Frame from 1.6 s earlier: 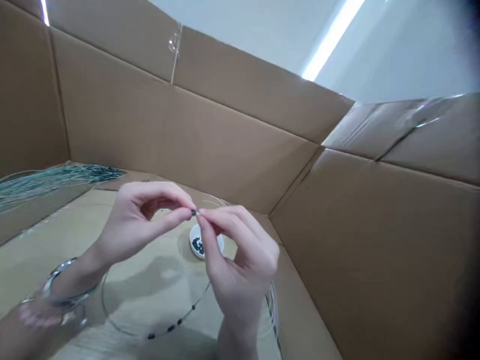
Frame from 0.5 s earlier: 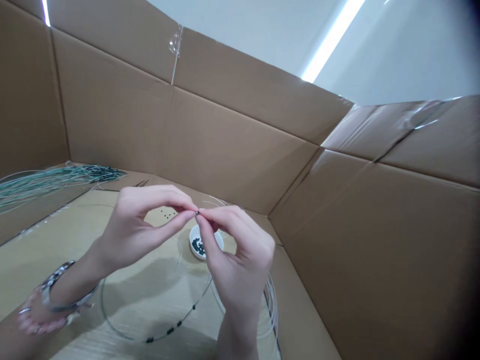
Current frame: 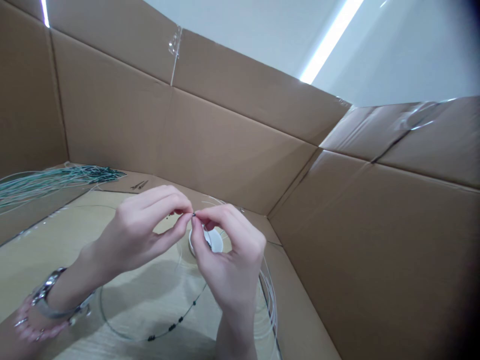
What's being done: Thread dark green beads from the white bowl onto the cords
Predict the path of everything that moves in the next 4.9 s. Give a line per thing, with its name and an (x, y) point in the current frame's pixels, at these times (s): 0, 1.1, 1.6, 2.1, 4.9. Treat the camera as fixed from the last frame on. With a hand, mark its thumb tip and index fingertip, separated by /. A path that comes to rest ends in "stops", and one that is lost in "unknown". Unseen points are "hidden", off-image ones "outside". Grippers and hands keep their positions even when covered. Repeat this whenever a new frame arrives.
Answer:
pale green cord strung with beads: (150, 338) (150, 325) (151, 326) (155, 331) (168, 332)
left hand: (185, 212)/(187, 219) (189, 189)/(187, 189) unknown
right hand: (200, 217)/(195, 225) (201, 198)/(195, 204) (204, 199)/(198, 202) (205, 199)/(199, 202) (219, 225)/(213, 233)

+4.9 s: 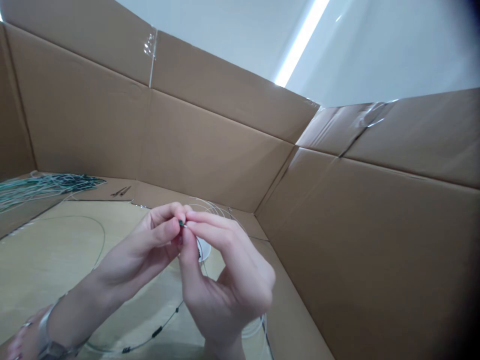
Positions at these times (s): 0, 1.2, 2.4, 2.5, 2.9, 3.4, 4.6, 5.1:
left hand: (188, 217)/(182, 226) (189, 222)/(189, 217) (182, 224)/(187, 223) (184, 224)/(187, 222) (185, 223)/(187, 222) (186, 222)/(187, 221) (180, 228)/(184, 235) (172, 221)/(179, 228)
right hand: (192, 225)/(183, 234) (197, 224)/(188, 231) (192, 227)/(183, 233) (193, 227)/(185, 233) (194, 227)/(185, 234) (194, 226)/(184, 233) (179, 234)/(201, 237) (179, 226)/(184, 218)

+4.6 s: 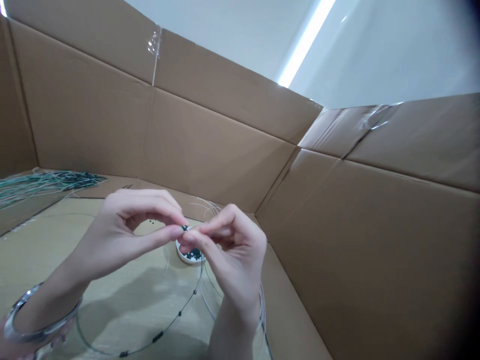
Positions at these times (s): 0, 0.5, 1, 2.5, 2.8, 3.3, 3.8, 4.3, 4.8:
pale green cord strung with beads: (125, 353) (125, 352) (128, 336) (122, 350) (136, 337) (148, 327) stops
dark green bead: hidden hidden hidden hidden (174, 208) (176, 213) (177, 213) (178, 214) (182, 216)
left hand: (183, 228)/(187, 234) (175, 220)/(181, 228) (168, 197)/(167, 204) (175, 187)/(174, 185) (175, 209)/(174, 205) (180, 212)/(179, 207) (181, 212)/(181, 208) (182, 218)/(180, 213) (187, 219)/(183, 215)
right hand: (181, 234)/(204, 238) (181, 226)/(186, 218) (181, 245)/(180, 242) (191, 207)/(192, 217) (191, 218)/(187, 220) (194, 225)/(193, 232) (196, 225)/(192, 234) (197, 223)/(193, 232) (192, 223)/(188, 233)

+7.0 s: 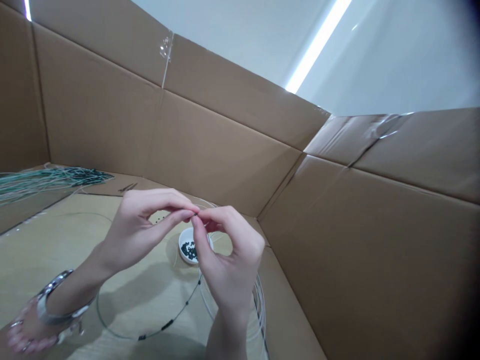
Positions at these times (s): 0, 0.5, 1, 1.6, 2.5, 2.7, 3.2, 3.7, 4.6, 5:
dark green bead: hidden hidden hidden hidden (189, 215) (190, 216) (190, 217) (192, 221) (187, 232) (188, 227)
left hand: (190, 214)/(198, 217) (194, 208)/(197, 213) (170, 212)/(166, 210) (170, 214)/(166, 216) (189, 213)/(188, 208) (191, 217)/(190, 212) (192, 219)/(192, 213) (195, 223)/(198, 219) (181, 232)/(188, 233) (175, 224)/(186, 228)
right hand: (198, 217)/(194, 222) (194, 218)/(192, 210) (205, 207)/(201, 214) (209, 208)/(203, 213) (200, 232)/(198, 237) (200, 231)/(200, 234) (200, 231)/(198, 237) (200, 230)/(195, 233) (195, 237)/(190, 245) (197, 234)/(191, 244)

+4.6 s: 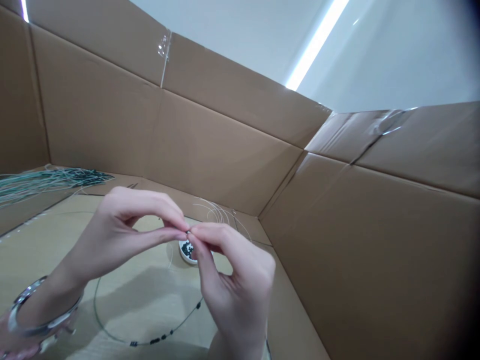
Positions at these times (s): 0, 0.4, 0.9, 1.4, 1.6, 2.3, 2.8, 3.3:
pale green cord strung with beads: (134, 343) (138, 340) (138, 338) (137, 337) (152, 318) (77, 344) (57, 352) (87, 352)
white bowl of beads: (191, 250) (191, 250) (191, 250) (191, 250) (191, 250) (197, 247) (208, 251) (201, 251)
left hand: (181, 232)/(187, 233) (175, 224)/(186, 228) (175, 224)/(183, 229) (174, 206)/(171, 214) (152, 187)/(150, 194) (113, 165)/(112, 173) (109, 166)/(107, 174) (161, 200)/(158, 205)
right hand: (195, 237)/(190, 246) (197, 234)/(191, 244) (193, 231)/(186, 233) (197, 233)/(194, 233) (203, 253)/(199, 256) (191, 264)/(197, 261) (201, 260)/(207, 259) (175, 212)/(179, 191)

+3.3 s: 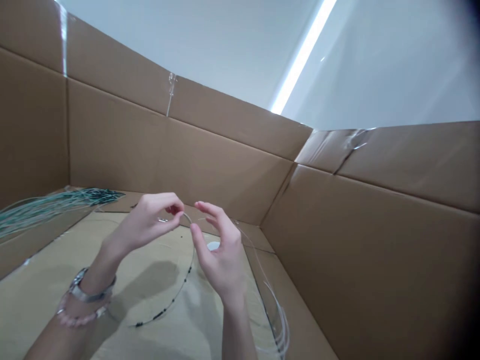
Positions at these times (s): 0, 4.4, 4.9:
pale green cord strung with beads: (139, 324) (222, 349) (238, 323)
right hand: (193, 220)/(195, 205) (275, 233)/(268, 233) (268, 227)/(263, 230)

